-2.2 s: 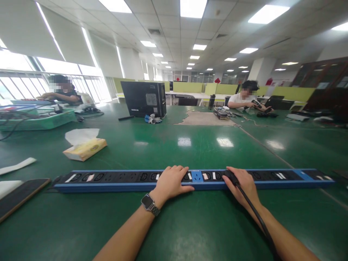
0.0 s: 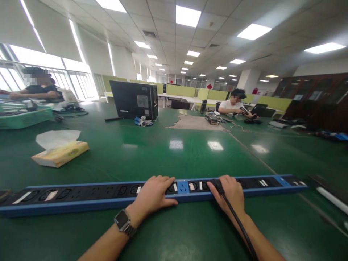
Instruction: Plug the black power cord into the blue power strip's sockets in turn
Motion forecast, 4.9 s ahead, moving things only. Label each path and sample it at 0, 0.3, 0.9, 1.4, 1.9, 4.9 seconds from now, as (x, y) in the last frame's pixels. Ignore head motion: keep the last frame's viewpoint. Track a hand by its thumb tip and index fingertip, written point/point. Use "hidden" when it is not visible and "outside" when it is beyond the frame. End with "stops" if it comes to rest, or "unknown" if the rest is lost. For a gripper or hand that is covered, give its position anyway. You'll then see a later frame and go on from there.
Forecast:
black power cord with plug: (217, 186) (239, 169) (259, 180) (257, 183) (258, 183) hidden
right hand: (211, 184)/(219, 185) (234, 165)/(234, 169) (253, 179)/(255, 180) (251, 178)/(253, 178) (250, 179)/(250, 175) unknown

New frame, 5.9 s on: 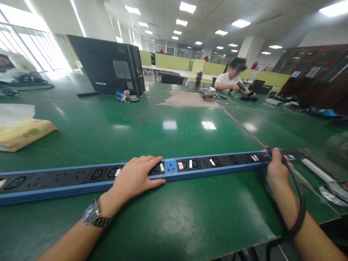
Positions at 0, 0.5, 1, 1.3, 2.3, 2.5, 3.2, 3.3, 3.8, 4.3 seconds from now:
black power cord with plug: (273, 153) (250, 158) (250, 159) (251, 160) (213, 159) (214, 158) (210, 161) (211, 162) (210, 160) (179, 162)
right hand: (269, 151)/(263, 150) (244, 155)/(244, 156) (244, 160)/(244, 155) (246, 158)/(245, 156) (205, 156)/(210, 161) (206, 156)/(210, 160) (202, 162)/(203, 155) (202, 162)/(203, 155) (204, 155)/(198, 154) (170, 158)/(171, 157)

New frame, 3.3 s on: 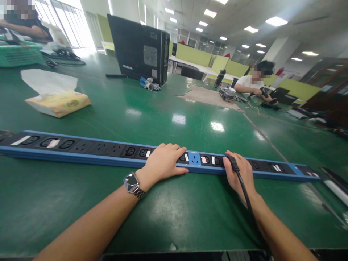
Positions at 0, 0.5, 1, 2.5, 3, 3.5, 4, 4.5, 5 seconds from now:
black power cord with plug: (232, 161) (237, 158) (203, 155) (196, 160) (197, 159) (197, 158) (202, 151) (159, 136) (130, 128)
left hand: (187, 171)/(186, 151) (187, 170)/(186, 151) (187, 171)/(186, 151) (192, 164)/(200, 153) (193, 163)/(198, 155) (206, 174)/(201, 178) (210, 177)/(208, 166) (168, 147)/(169, 152) (131, 127)/(127, 146)
right hand: (224, 160)/(224, 153) (232, 153)/(223, 151) (195, 150)/(194, 149) (215, 150)/(213, 152) (228, 145)/(225, 148) (238, 144)/(234, 150) (233, 145)/(229, 150) stops

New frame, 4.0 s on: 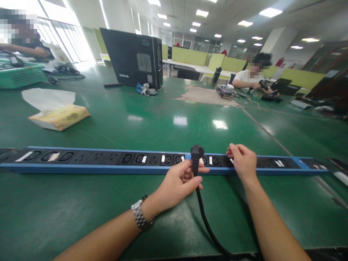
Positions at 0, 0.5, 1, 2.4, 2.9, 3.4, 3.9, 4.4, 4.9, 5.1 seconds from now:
black power cord with plug: (196, 153) (150, 142) (122, 136) (150, 159) (150, 161) (151, 165) (151, 154) (225, 159) (227, 157) (229, 158)
left hand: (205, 179)/(204, 168) (159, 152)/(161, 157) (122, 136)/(120, 155) (171, 139)/(159, 150) (168, 147)/(163, 157) (169, 141)/(164, 154) (154, 144)/(150, 153) stops
right hand: (230, 143)/(227, 149) (229, 144)/(226, 150) (228, 144)/(225, 150) (226, 146)/(225, 154) (225, 145)/(224, 152) (146, 176)/(149, 182) (138, 165)/(139, 173) (229, 159)/(233, 170) (230, 160)/(234, 171) (234, 164)/(239, 175)

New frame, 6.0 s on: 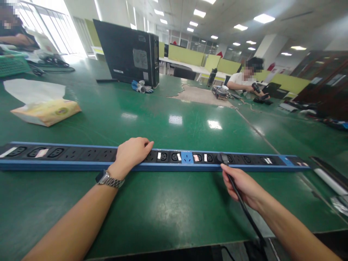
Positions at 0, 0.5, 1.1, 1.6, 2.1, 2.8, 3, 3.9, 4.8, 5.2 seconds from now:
black power cord with plug: (223, 159) (224, 158) (224, 159) (224, 159) (226, 162) (220, 158) (220, 157) (280, 151) (262, 159) (264, 163)
left hand: (153, 142)/(148, 150) (153, 142)/(148, 150) (153, 142)/(148, 150) (153, 143)/(148, 150) (162, 147)/(158, 149) (221, 172)/(212, 156) stops
right hand: (222, 163)/(228, 178) (226, 162)/(233, 173) (204, 143)/(211, 156) (205, 143)/(212, 155) (212, 150)/(219, 151) (219, 152)/(214, 154) (218, 150)/(214, 155) (273, 144)/(274, 155) (251, 152)/(258, 158) (254, 152)/(260, 160)

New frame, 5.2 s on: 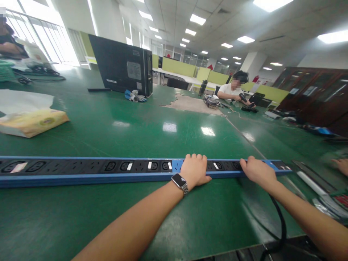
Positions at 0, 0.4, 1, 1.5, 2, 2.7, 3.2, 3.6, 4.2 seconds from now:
black power cord with plug: (252, 168) (251, 168) (251, 168) (251, 166) (251, 164) (252, 164) (264, 153) (273, 164) (273, 165)
left hand: (211, 178)/(204, 162) (211, 178)/(205, 161) (211, 178)/(204, 162) (231, 176)/(220, 161) (230, 177)/(219, 162) (231, 176)/(219, 162) (231, 177)/(220, 162) (231, 177)/(220, 162) (202, 185)/(201, 170)

